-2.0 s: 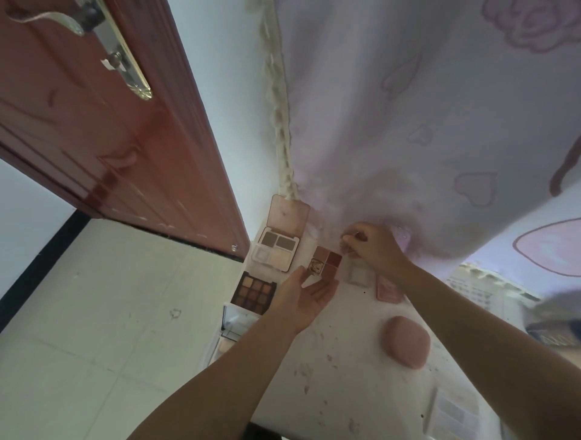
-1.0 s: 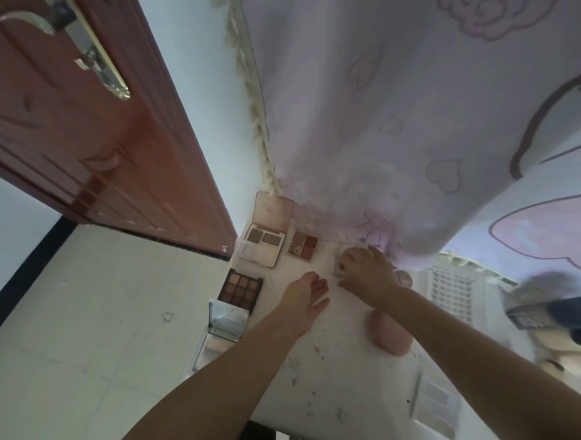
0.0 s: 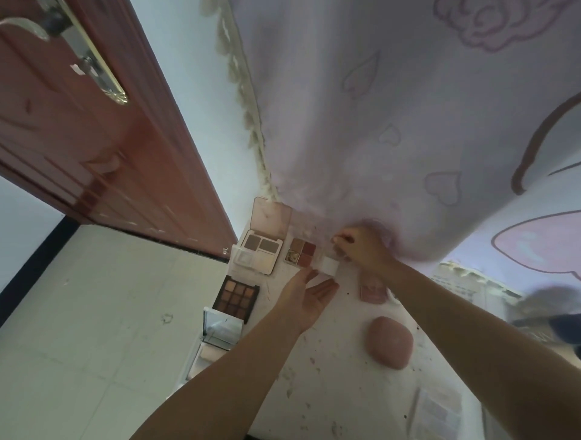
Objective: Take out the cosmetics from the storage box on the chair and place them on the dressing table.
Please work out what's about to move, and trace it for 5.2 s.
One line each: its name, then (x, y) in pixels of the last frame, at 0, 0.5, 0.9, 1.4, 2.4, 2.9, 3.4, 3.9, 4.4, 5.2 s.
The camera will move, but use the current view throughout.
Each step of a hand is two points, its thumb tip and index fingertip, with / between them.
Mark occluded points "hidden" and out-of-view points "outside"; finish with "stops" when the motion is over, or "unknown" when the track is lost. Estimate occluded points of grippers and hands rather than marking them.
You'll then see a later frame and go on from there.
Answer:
pink two-tone blush: (372, 289) (372, 289) (368, 299) (328, 314) (279, 294) stops
round three-shade concealer pot: (400, 293) (400, 293) (400, 293) (400, 293) hidden hidden (359, 297) (335, 315) (311, 314) (322, 301)
round clear lid with black lettering: (401, 291) (401, 291) (401, 291) (401, 291) hidden hidden (364, 294) (343, 313) (364, 287) (348, 292)
left hand: (316, 272)/(322, 278) (320, 278)/(323, 278) (337, 297)/(345, 300) (313, 302)/(334, 306) (276, 308)/(279, 305) (336, 316)/(340, 316) (366, 300)/(366, 284) (348, 322)/(342, 304) (325, 321)/(316, 307) (326, 308)/(311, 287)
right hand: (336, 239)/(333, 245) (356, 246)/(358, 244) (359, 292)/(362, 280) (314, 323)/(315, 307) (288, 253)/(291, 265) (391, 294)/(387, 282) (357, 284)/(355, 292) (338, 310)/(333, 317) (356, 299)/(355, 278) (347, 301)/(347, 276)

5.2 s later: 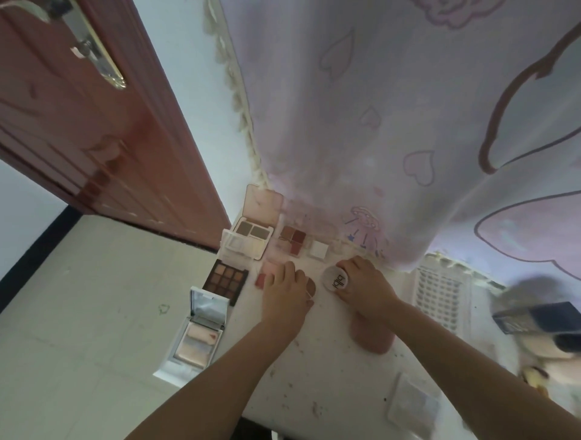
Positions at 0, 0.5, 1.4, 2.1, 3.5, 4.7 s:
round three-shade concealer pot: (309, 287) (305, 285) (298, 283) stops
pink rounded cushion compact: (371, 332) (371, 332) (319, 316) (260, 332) (251, 321) (251, 321)
white nine-pan palette with clear lid: (414, 406) (414, 406) (414, 406) (414, 406) (398, 399) (274, 379)
left hand: (313, 294)/(299, 273) (318, 294)/(308, 274) (307, 298)/(338, 315) (254, 332)/(266, 331) (382, 384)/(400, 400) (264, 384)/(274, 387)
right hand: (334, 288)/(335, 265) (346, 288)/(349, 275) (303, 337)/(318, 300) (275, 285)/(273, 292) (388, 414)/(397, 373) (298, 310)/(301, 321)

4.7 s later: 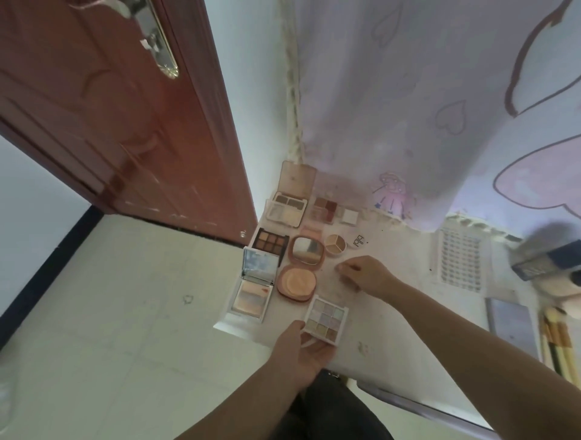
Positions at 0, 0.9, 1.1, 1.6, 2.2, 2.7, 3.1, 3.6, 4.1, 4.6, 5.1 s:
false eyelash tray: (460, 260) (462, 255) (455, 244) (455, 272) (461, 278) (448, 252) (453, 251) stops
clear rectangular eyelash tray lid: (460, 260) (460, 256) (453, 245) (447, 271) (379, 264) (386, 238) (390, 242) (396, 238) stops
silver rectangular powder compact: (512, 327) (512, 327) (512, 327) (512, 327) (512, 327) (512, 327) (512, 327) (516, 330) (479, 323) (422, 315) (413, 305)
left hand: (316, 325)/(324, 329) (460, 255)/(446, 247) (477, 263)/(429, 237) (461, 264)/(456, 265) (380, 248)/(389, 249) (369, 229)/(367, 224) (369, 231)/(365, 225) (471, 318)/(468, 305) (461, 301)/(472, 309) (404, 280)/(427, 313) (400, 291)/(397, 278)
right hand: (338, 267)/(339, 277) (498, 259)/(491, 259) (483, 254)/(477, 256) (466, 262)/(446, 249) (490, 276)/(471, 266) (478, 252)/(466, 243) (485, 253)/(473, 258) (506, 317)/(504, 314) (459, 311)/(471, 303) (431, 284)/(429, 265) (418, 294)/(415, 292)

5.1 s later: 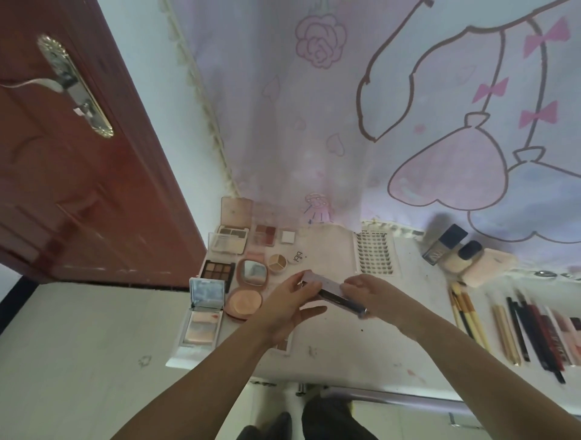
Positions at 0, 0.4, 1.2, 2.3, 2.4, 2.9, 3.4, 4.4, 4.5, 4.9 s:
silver rectangular powder compact: (334, 294) (355, 299) (339, 305) (334, 292) stops
square glass pump foundation bottle: (436, 252) (436, 252) (436, 252) (439, 251) (437, 251) (427, 248) (367, 309) (370, 279) (375, 278) (386, 272)
black square cap: (453, 236) (453, 236) (453, 236) (455, 235) (452, 234) (450, 227) (447, 236) (390, 283) (394, 282) (398, 279)
left hand: (321, 283)/(323, 276) (351, 281)/(350, 277) (334, 324)/(335, 322) (428, 274)/(425, 265) (443, 256)/(442, 245) (450, 250)/(440, 246) (387, 309)/(381, 311) (382, 279)/(366, 267) (386, 281)/(364, 261) (458, 264)/(452, 243)
right hand: (339, 285)/(341, 286) (349, 303)/(348, 288) (341, 272)/(336, 280) (458, 225)/(455, 223) (448, 231)/(454, 223) (437, 225)/(442, 228) (439, 232)/(436, 234) (383, 289)/(383, 280) (391, 285)/(390, 271) (463, 246)/(464, 242)

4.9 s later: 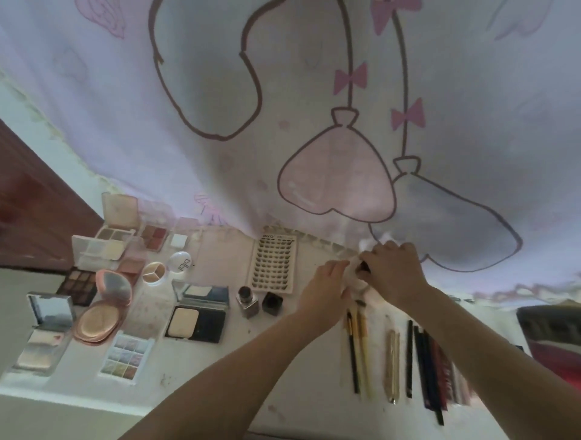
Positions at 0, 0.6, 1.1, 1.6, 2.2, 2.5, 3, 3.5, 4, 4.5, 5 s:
rounded beige foundation bottle: (353, 275) (323, 289) (264, 322) (258, 337) (242, 340) (241, 334) (283, 287) (305, 250) (313, 249) stops
dark cap with applicator wand: (365, 267) (337, 271) (284, 311) (285, 327) (292, 308) (302, 303) (369, 286) (340, 272) (330, 260) stops
left hand: (348, 285)/(348, 259) (337, 300)/(329, 291) (280, 342)/(282, 326) (275, 348)/(277, 336) (258, 354)/(260, 352) (256, 345)/(260, 343) (292, 300)/(296, 285) (314, 259)/(305, 255) (318, 251)/(311, 246) (317, 265)/(314, 249) (381, 298)/(369, 281)
right hand: (358, 264)/(364, 258) (325, 256)/(338, 270) (277, 300)/(280, 306) (274, 317)/(274, 312) (291, 304)/(280, 305) (301, 301)/(291, 302) (376, 293)/(355, 279) (333, 279)/(336, 269) (329, 262)/(325, 263) (349, 275)/(345, 260) (387, 281)/(383, 270)

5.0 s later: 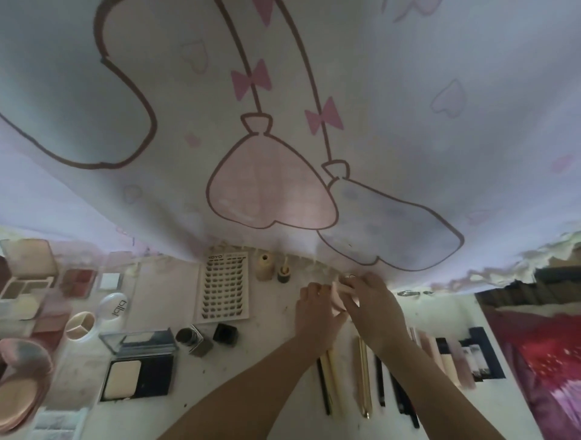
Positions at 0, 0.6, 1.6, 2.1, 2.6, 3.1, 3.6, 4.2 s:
pale pink cosmetic tube: (341, 294) (270, 298) outside (125, 430) outside stops
pale pink tube cap: hidden (259, 376) outside (145, 435) (148, 433) (151, 431) (151, 431) hidden
white rounded bottle with silver cap: hidden (351, 281) (351, 281) (351, 281) (351, 281) (343, 289) (328, 297) (263, 418)
left hand: (343, 304)/(330, 287) (256, 308)/(260, 291) outside (117, 432)/(109, 428) (181, 420)/(180, 399) (342, 304)/(334, 278) (339, 307)/(320, 276) (268, 424)/(282, 417)
right hand: (344, 289)/(340, 277) (271, 336)/(267, 337) (201, 411)/(207, 405) (157, 409)/(171, 396) (234, 360)/(230, 371) (342, 280)/(344, 275) (328, 272)/(339, 289) (283, 403)/(267, 400)

